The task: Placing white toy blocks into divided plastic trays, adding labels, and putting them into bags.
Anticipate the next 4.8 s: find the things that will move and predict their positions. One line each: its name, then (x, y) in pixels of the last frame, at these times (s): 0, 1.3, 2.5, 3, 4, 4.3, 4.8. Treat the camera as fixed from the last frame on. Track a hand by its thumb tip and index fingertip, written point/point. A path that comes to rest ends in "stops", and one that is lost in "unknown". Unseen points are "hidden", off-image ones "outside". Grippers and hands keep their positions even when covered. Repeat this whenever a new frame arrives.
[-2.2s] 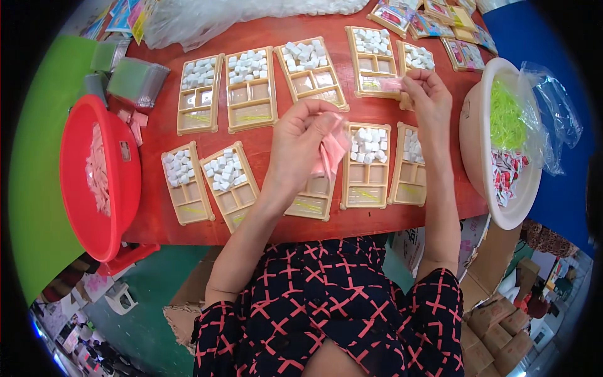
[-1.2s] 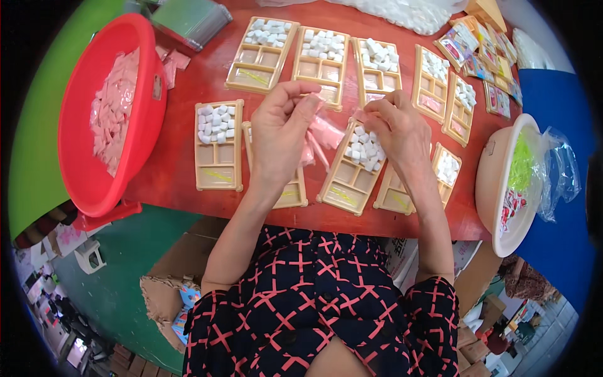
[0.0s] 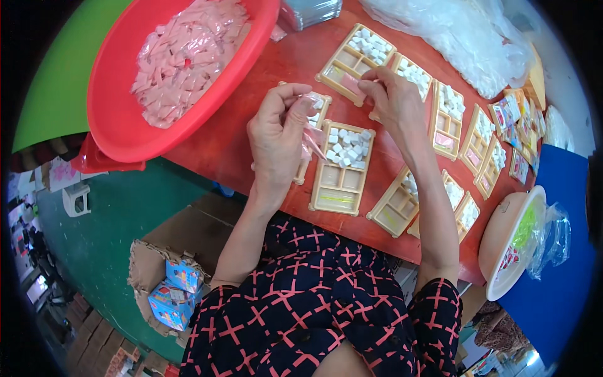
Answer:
bunch of pink packets: (311, 139) (287, 192) (410, 239) hidden hidden hidden hidden
pink packet: hidden (344, 197) (326, 191) stops
pink packet: hidden hidden (412, 246) (417, 240) (424, 228) stops
pink packet: hidden hidden hidden (420, 228) (448, 239) stops
left hand: (306, 100)/(305, 90) (282, 156)/(281, 148) (431, 209)/(432, 205) (446, 211)/(450, 210) (146, 20)/(141, 14) (504, 244)/(513, 242) (491, 246)/(493, 247)
right hand: (369, 84)/(370, 87) (351, 197)/(349, 195) (419, 242)/(418, 235) (423, 241)/(426, 235) (492, 282)/(494, 281) (499, 268)/(512, 261) (500, 258)/(503, 248)

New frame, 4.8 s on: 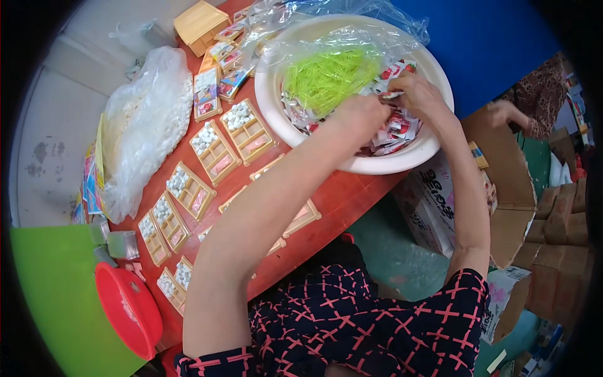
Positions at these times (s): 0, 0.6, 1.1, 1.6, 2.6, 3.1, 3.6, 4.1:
bunch of strawberry sachets: hidden hidden (365, 82) (346, 84) (190, 230) (188, 233) (180, 239) (196, 244)
strawberry sachet: hidden hidden hidden hidden hidden (205, 230) (235, 160) (218, 168)
left hand: (369, 120)/(377, 112) (364, 134)/(379, 105) (369, 99)/(368, 86) (364, 78)/(354, 67) (183, 220)/(187, 215) (183, 224)/(184, 219) (173, 232)/(177, 223) (190, 236)/(193, 230)
right hand: (406, 96)/(393, 88) (383, 92)/(378, 85) (383, 83)/(381, 78) (400, 84)/(396, 76) (250, 146)/(249, 138) (219, 205)/(215, 194) (236, 154)/(232, 153) (190, 223)/(187, 221)

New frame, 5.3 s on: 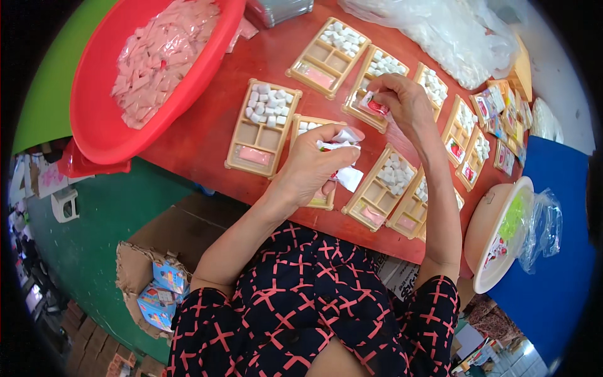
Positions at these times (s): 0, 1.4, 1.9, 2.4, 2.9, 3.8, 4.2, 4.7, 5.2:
bunch of strawberry sachets: (343, 158) (255, 174) (222, 189) (263, 212) (273, 218) (329, 234) (324, 224) (336, 211) (376, 219)
strawberry sachet: hidden (264, 135) (264, 146) (253, 159) stops
strawberry sachet: hidden hidden hidden (267, 190) (307, 209) (302, 192) stops
strawberry sachet: hidden hidden hidden hidden hidden (327, 217) (372, 213) stops
left hand: (359, 148)/(360, 138) (256, 157)/(256, 140) (214, 173)/(219, 159) (265, 200)/(263, 186) (277, 204)/(280, 193) (340, 227)/(323, 212) (328, 190)/(329, 202) (339, 187)/(336, 187) (382, 207)/(385, 199)
right hand: (383, 95)/(378, 87) (282, 131)/(274, 120) (279, 148)/(275, 136) (279, 194)/(279, 185) (331, 215)/(321, 210) (338, 223)/(338, 213) (380, 218)/(380, 220) (374, 229)/(377, 219) (399, 238)/(403, 233)

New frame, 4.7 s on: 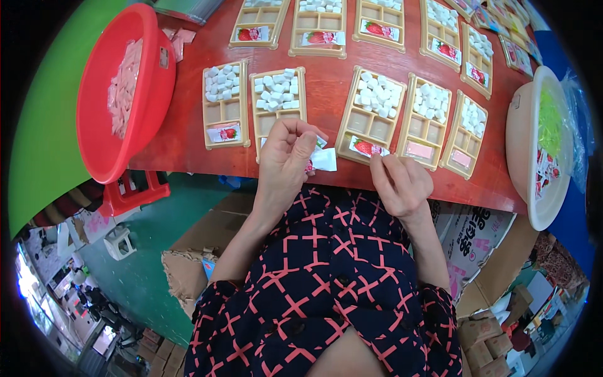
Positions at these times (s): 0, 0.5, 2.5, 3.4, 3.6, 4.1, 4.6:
bunch of strawberry sachets: (320, 157) (371, 154) hidden hidden hidden hidden hidden
strawberry sachet: hidden (398, 170) (425, 156) stops
stack of clear plastic lids: (188, 8) (188, 8) (188, 8) (188, 8) (188, 8) outside outside
left hand: (310, 130)/(313, 132) (372, 138)/(375, 129) (528, 226)/(561, 211) outside (206, 32)/(218, 11) (211, 61)/(217, 48) (203, 5)/outside
right hand: (381, 169)/(377, 156) (415, 173)/(417, 166) (520, 223)/(539, 185) outside outside (201, 6)/outside outside

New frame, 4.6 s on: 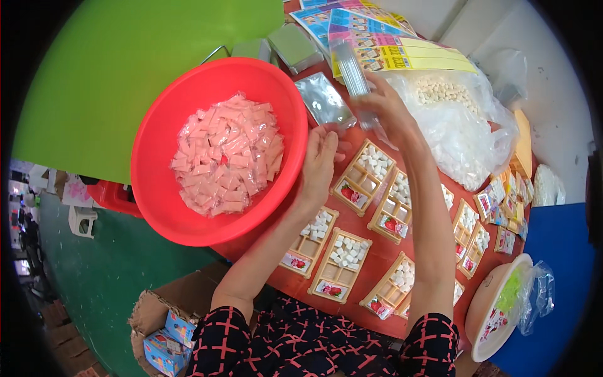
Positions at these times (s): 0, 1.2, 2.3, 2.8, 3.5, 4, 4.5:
stack of clear plastic lids: (356, 83) (404, 266) (388, 274) (387, 277) (395, 273) (412, 278) (418, 279)
clear plastic lid: hidden hidden hidden (380, 282) (388, 290) (337, 230) (305, 235)
left hand: (333, 135)/(336, 126) (374, 273)/(378, 257) (393, 289)/(393, 287) (391, 290)/(391, 285) (390, 283)/(389, 282) (326, 255)/(324, 226) (306, 227)/(281, 194)
right hand: (354, 98)/(357, 78) (381, 293)/(425, 250) (389, 314)/(373, 263) (381, 315)/(373, 264) (395, 301)/(380, 267) (392, 296)/(411, 261) (406, 299)/(417, 264)

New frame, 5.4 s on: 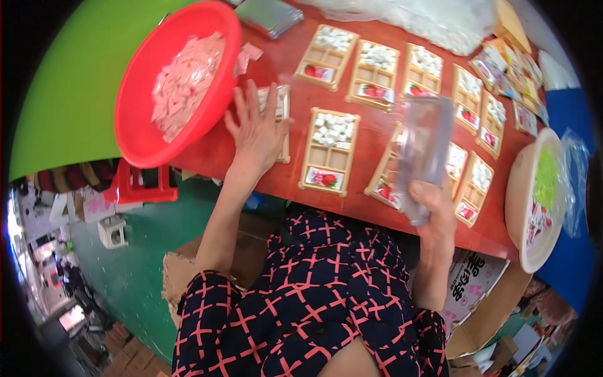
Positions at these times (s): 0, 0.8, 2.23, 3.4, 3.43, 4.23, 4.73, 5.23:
stack of clear plastic lids: (423, 158) (390, 153) (464, 181) (430, 190) (430, 190) (444, 186) (469, 208) (469, 206)
clear plastic lid: hidden (370, 150) (326, 143) (326, 137) stops
clear plastic lid: hidden hidden hidden (420, 182) (420, 182) (416, 185) (401, 163) (403, 172)
left hand: (285, 120)/(273, 89) (376, 154)/(377, 155) (354, 153)/(327, 110) (428, 198)/(427, 196) (428, 196)/(427, 195) (422, 184)/(419, 156) (387, 158)/(390, 121) (416, 196)/(413, 149)
right hand: (413, 185)/(410, 141) (384, 184)/(379, 136) (445, 198)/(459, 167) (418, 222)/(424, 167) (418, 221)/(424, 166) (419, 201)/(454, 167) (454, 221)/(462, 192) (457, 221)/(462, 192)

